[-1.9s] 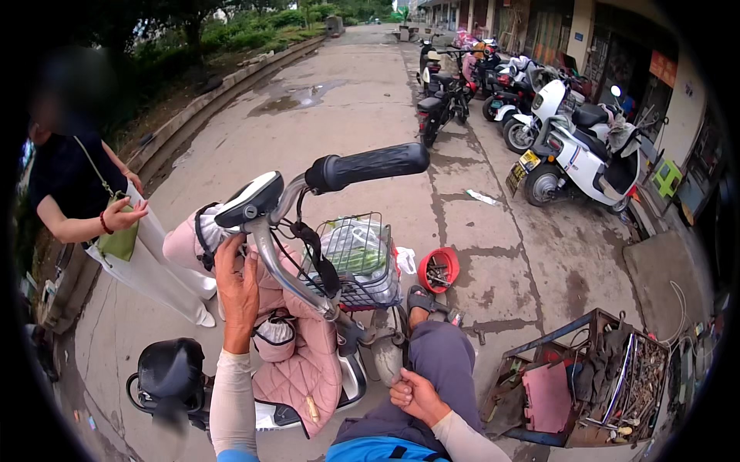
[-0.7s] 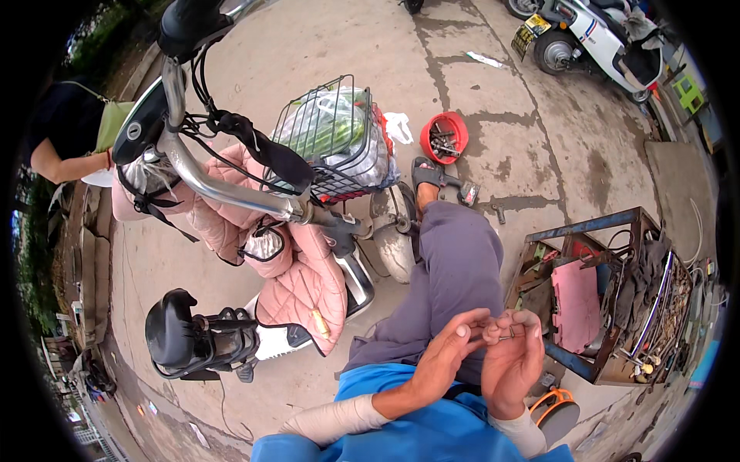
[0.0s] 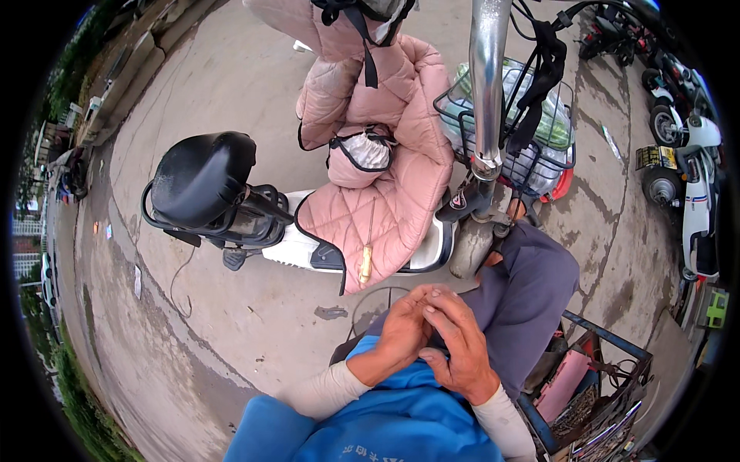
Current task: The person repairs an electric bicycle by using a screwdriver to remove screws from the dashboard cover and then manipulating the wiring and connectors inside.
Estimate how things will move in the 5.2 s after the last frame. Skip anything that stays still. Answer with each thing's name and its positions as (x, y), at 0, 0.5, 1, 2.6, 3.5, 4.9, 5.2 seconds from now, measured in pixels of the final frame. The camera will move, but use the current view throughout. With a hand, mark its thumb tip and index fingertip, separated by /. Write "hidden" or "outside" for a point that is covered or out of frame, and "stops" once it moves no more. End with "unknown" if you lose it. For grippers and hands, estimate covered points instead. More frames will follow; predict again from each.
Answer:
left hand: (426, 295)/(442, 287) (318, 285)/(324, 281) (310, 267)/(313, 265) (288, 264)/(284, 257) (463, 45)/(469, 2) outside/(456, 5) (476, 12)/(461, 18)
right hand: (421, 347)/(430, 307) (525, 266)/(499, 254) (512, 268)/(490, 256) (506, 269)/(485, 256) (538, 54)/(534, 42) (496, 16)/(482, 14) (494, 26)/(480, 10)

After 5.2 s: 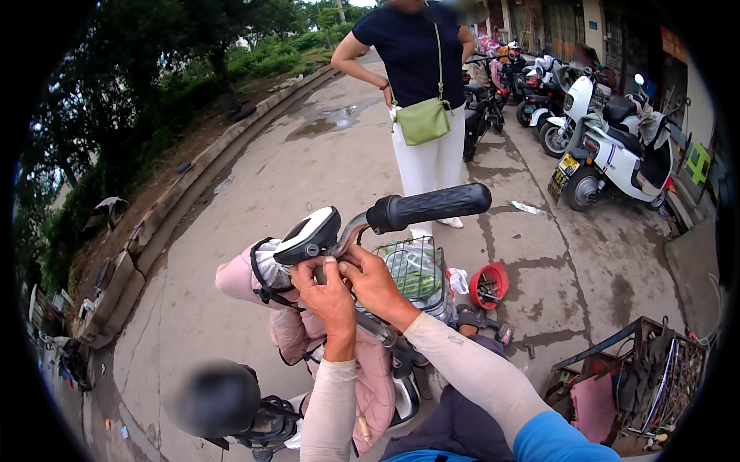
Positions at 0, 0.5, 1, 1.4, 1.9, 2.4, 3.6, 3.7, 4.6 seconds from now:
white and black dashboard unit: (308, 236) (307, 237) (307, 238) (310, 243) (312, 243) (314, 242) (313, 239) (300, 238) (321, 226)
electric bicycle handlebar assembly with wire basket: (343, 254) (343, 254) (343, 254) (343, 254) (343, 254) (343, 254) (343, 254) (343, 254) (329, 287)
left hand: (328, 260)/(325, 265) (337, 275)/(333, 263) (314, 281)/(299, 270) (304, 265)/(296, 263) (315, 270)/(304, 270) (316, 270)/(312, 275) (316, 277)/(304, 271) (302, 284)/(274, 274) (333, 245)/(305, 217)
right hand: (339, 263)/(331, 255) (338, 258)/(331, 254) (342, 256)/(334, 255) (345, 260)/(341, 257) (353, 260)/(349, 255) (355, 254)/(347, 250) (449, 284)/(449, 243) (455, 219)/(464, 159) (428, 286)/(437, 256)

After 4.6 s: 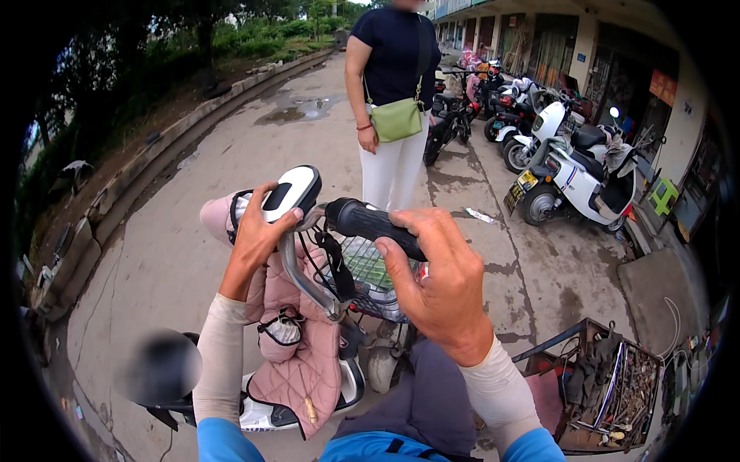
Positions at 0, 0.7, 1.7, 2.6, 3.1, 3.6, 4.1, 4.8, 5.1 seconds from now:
white and black dashboard unit: (291, 194) (325, 195) (357, 252) (342, 276) (328, 308) (354, 312) (317, 326) (340, 337) (350, 334)
electric bicycle handlebar assembly with wire basket: (291, 252) (307, 248) (263, 265) (264, 267) (265, 256) stops
left hand: (300, 212)/(276, 187) (324, 198)/(306, 166) (335, 281)/(374, 222) (312, 308)/(361, 252) (303, 342)/(358, 293) (342, 349)/(378, 322) (303, 344)/(301, 313) (315, 361)/(314, 341) (320, 329)/(309, 309)
right hand: (388, 243)/(399, 215) (322, 350)/(322, 314) (199, 416)/(184, 386) (453, 297)/(472, 278) (438, 361)/(467, 344) (386, 298)/(379, 272) (324, 331)/(323, 301) (348, 327)/(340, 301) (364, 318)/(347, 298)

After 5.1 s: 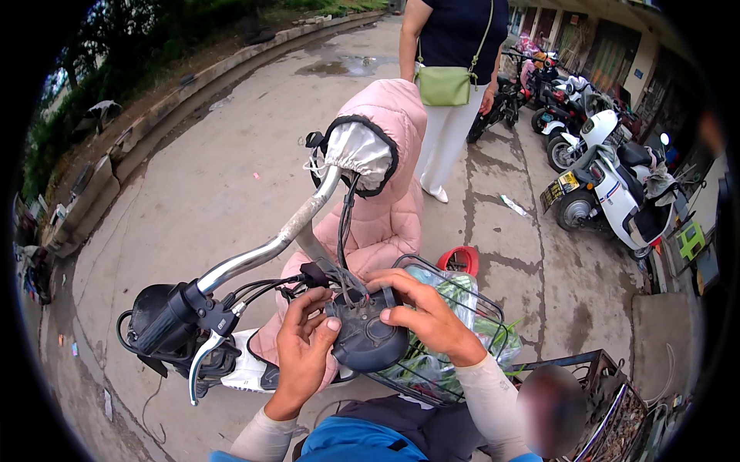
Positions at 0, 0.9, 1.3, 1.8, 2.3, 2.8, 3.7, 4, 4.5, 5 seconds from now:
white and black dashboard unit: (367, 330) (396, 337) (398, 334) (397, 330) (384, 333) (375, 336) (378, 334) (377, 332) (379, 323) (383, 325)
left hand: (334, 321)/(326, 294) (376, 346)/(364, 317) (372, 346)/(362, 319) (358, 342)/(350, 312) (335, 303)/(325, 285) (342, 286)/(348, 281) (332, 300)/(330, 287) (357, 349)/(340, 305) (374, 347)/(350, 299) (375, 349)/(340, 295)
right hand: (386, 317)/(371, 289) (390, 293)/(388, 297) (391, 289)/(389, 291) (391, 280)/(387, 290) (390, 290)/(388, 292) (389, 315)/(400, 307) (394, 323)/(394, 290) (395, 326)/(393, 292) (400, 331)/(400, 291) (402, 336)/(416, 285)

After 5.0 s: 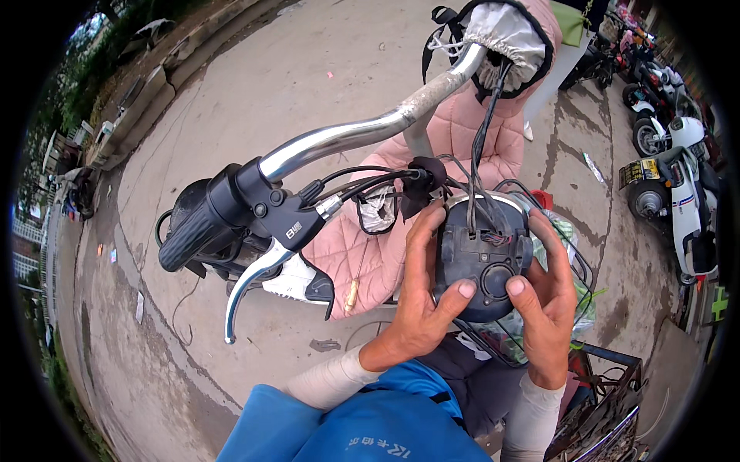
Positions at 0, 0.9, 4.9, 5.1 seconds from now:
white and black dashboard unit: (484, 259) (456, 261) (456, 261) (443, 253)
left hand: (472, 287)/(439, 210) (357, 309)/(347, 294) (394, 452)/(309, 348) (450, 314)/(388, 219)
right hand: (509, 278)/(529, 220) (506, 353)/(539, 319) unknown

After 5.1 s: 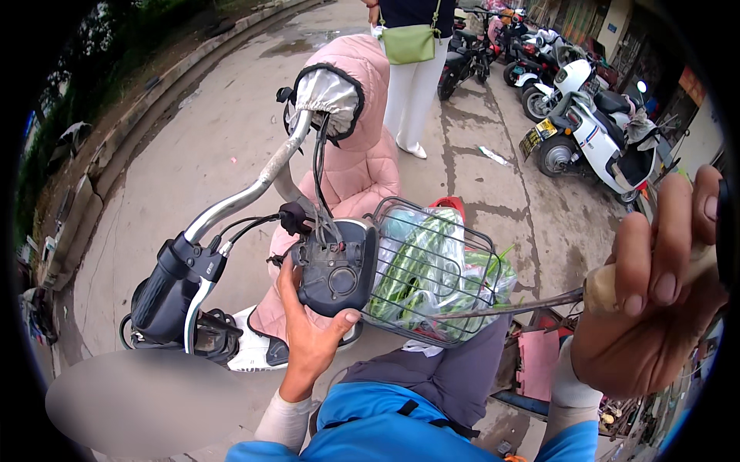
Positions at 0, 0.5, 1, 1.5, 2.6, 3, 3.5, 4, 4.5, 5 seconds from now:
white and black dashboard unit: (335, 268) (358, 264) (362, 263) (368, 264) (370, 258) stops
cream-handled screwdriver: (590, 292) (329, 176) (315, 182) (264, 155) (348, 183) (343, 179) (360, 173) (341, 181) (345, 185) (342, 174)
left hand: (357, 311)/(293, 259) (393, 304)/(323, 258) (400, 303)/(324, 261) (403, 300)/(333, 258) (403, 296)/(335, 257) stops

